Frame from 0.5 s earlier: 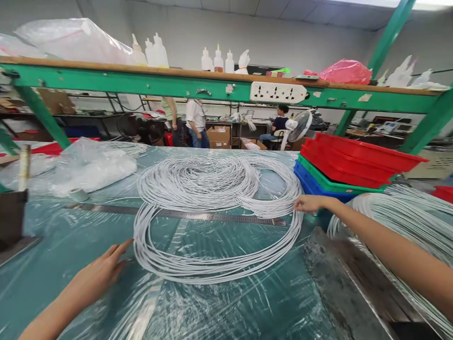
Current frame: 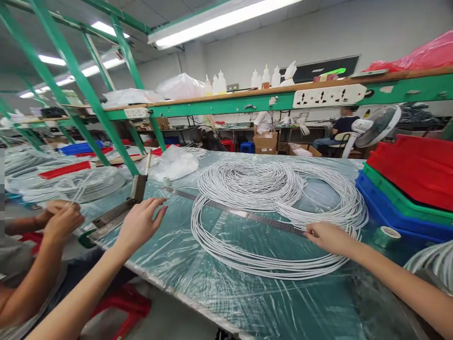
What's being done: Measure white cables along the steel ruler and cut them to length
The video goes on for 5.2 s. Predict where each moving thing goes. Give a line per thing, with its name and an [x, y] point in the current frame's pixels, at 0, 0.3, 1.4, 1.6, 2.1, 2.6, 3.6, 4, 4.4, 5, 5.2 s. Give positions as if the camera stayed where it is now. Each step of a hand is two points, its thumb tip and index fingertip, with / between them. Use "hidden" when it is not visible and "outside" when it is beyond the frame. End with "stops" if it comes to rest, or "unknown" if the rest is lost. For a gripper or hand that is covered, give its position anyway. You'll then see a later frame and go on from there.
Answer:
white cable: hidden hidden [133, 227] [158, 230] [211, 254] [215, 254] [211, 249] [207, 248] [210, 250] [216, 255] [216, 256]
left hand: [167, 208]/[167, 202] [153, 214]/[152, 209] [225, 254]/[228, 254] [280, 284]/[280, 285] [369, 324]/[366, 330] [388, 334]/outside [384, 335]/outside [381, 336]/outside [382, 336]/outside [384, 332]/outside [383, 332]/outside

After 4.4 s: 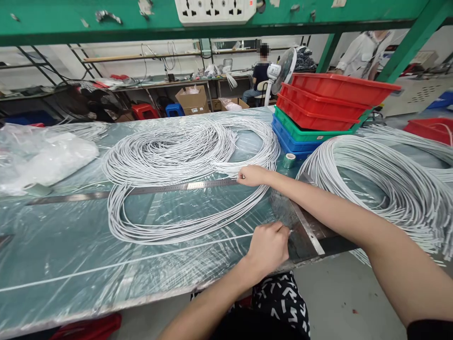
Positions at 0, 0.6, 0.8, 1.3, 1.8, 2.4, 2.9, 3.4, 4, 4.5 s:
white cable: [124, 262] [136, 262] [136, 263] [131, 261] [129, 258] [130, 259] [128, 258] stops

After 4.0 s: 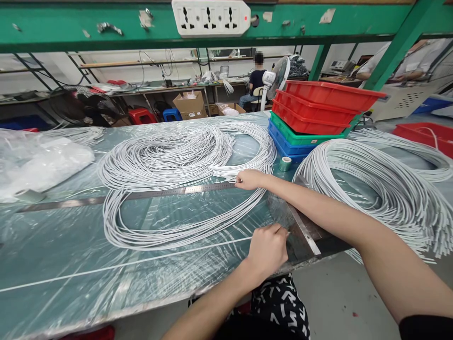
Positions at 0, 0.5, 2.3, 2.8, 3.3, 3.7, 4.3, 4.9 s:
white cable: [124, 264] [124, 264] [165, 267] [211, 185] [165, 203] [191, 236] [197, 237] hidden
left hand: [283, 234]/[282, 242] [283, 235]/[283, 242] [57, 268]/[70, 255] [42, 210]/[34, 212] outside/[21, 216] [106, 232]/[109, 226] [109, 247]/[115, 231] [97, 257]/[106, 235]

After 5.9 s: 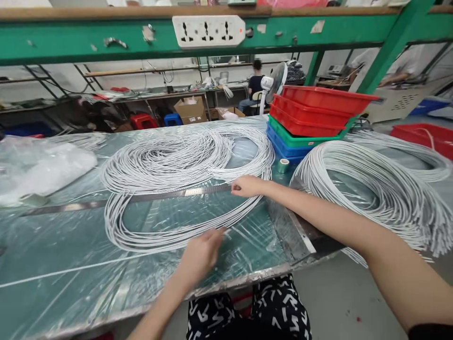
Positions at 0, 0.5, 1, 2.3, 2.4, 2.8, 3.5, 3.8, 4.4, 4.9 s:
white cable: [99, 264] [139, 263] [189, 254] [154, 268] [152, 268] [135, 273] [110, 278] [97, 282] [99, 279] [111, 274]
left hand: [219, 239]/[225, 231] [275, 236]/[275, 242] [273, 236]/[276, 241] [276, 243]/[276, 245] [276, 243]/[276, 245] [277, 245]/[278, 246] [278, 250]/[276, 247] [278, 247]/[276, 246] [275, 242]/[274, 244] [276, 240]/[276, 243]
right hand: [233, 193]/[234, 193] [232, 191]/[233, 192] [228, 193]/[230, 192] [228, 198]/[229, 198] [228, 198]/[229, 198] [230, 199]/[230, 199] [229, 204]/[229, 204] stops

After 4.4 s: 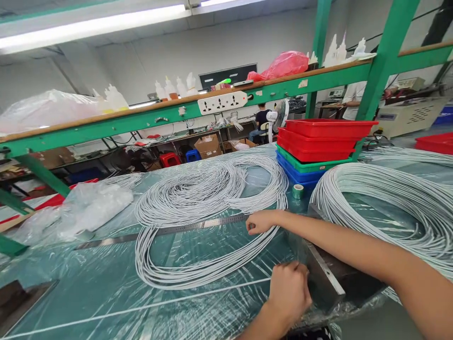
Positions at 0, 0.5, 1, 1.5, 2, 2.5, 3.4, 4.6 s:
white cable: [138, 308] [148, 303] [151, 299] [149, 302] [144, 303] [134, 308] [151, 314] [207, 257]
left hand: [303, 278]/[303, 282] [304, 276]/[305, 279] [304, 274]/[305, 279] [305, 275]/[306, 279] [305, 276]/[306, 282] [308, 279]/[308, 283] [315, 284]/[308, 283] [79, 314]/[76, 315]
right hand: [250, 234]/[250, 233] [251, 233]/[250, 232] [250, 232]/[250, 231] [251, 233]/[250, 231] [251, 233]/[250, 232] [252, 234]/[251, 233] [245, 255]/[252, 262] [277, 215]/[280, 211]

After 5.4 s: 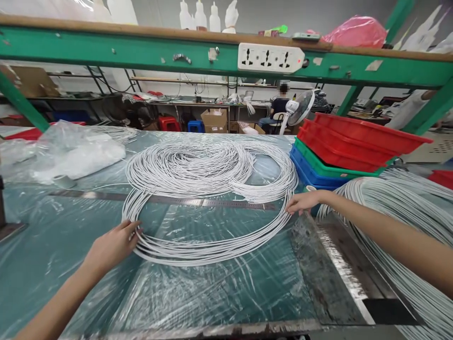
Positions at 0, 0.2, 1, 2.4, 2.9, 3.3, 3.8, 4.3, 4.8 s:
white cable: hidden hidden outside [167, 273] [194, 271] [228, 274] [241, 269] [234, 271] [214, 270]
left hand: [138, 227]/[143, 224] [135, 229]/[143, 219] outside/[15, 281] [312, 276]/[311, 284] [310, 276]/[309, 286] stops
right hand: [288, 214]/[287, 215] [288, 207]/[288, 208] [247, 220]/[248, 222] [249, 208]/[256, 213] [245, 208]/[253, 212] [243, 209]/[250, 213] stops

